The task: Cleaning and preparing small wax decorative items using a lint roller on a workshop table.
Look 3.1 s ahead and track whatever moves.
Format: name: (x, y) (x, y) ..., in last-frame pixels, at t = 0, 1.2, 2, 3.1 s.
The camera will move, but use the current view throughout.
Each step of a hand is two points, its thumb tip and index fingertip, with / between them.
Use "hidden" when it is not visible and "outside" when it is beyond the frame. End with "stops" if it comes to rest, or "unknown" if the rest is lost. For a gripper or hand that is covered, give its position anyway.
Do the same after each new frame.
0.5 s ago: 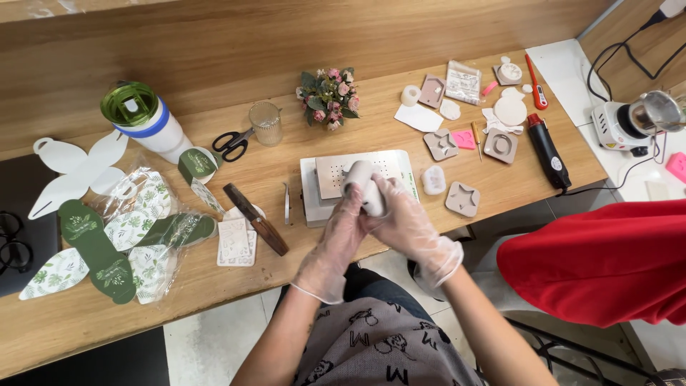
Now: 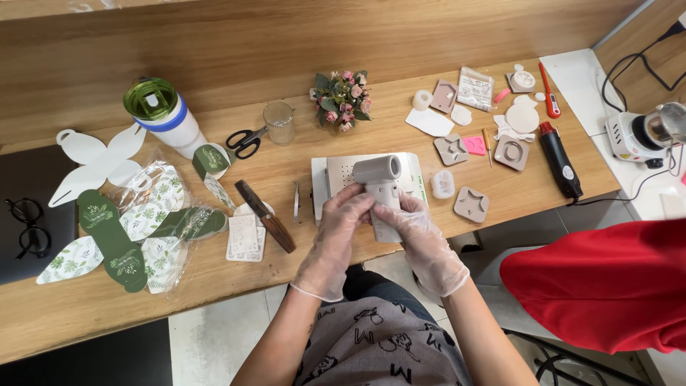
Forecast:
white handheld mini fan: (382, 193) outside outside outside
left hand: (375, 197)/(374, 184) outside outside (320, 238)/(315, 220)
right hand: (371, 210)/(374, 196) (306, 208)/(300, 155) (387, 230)/(383, 210) (363, 205)/(385, 155)

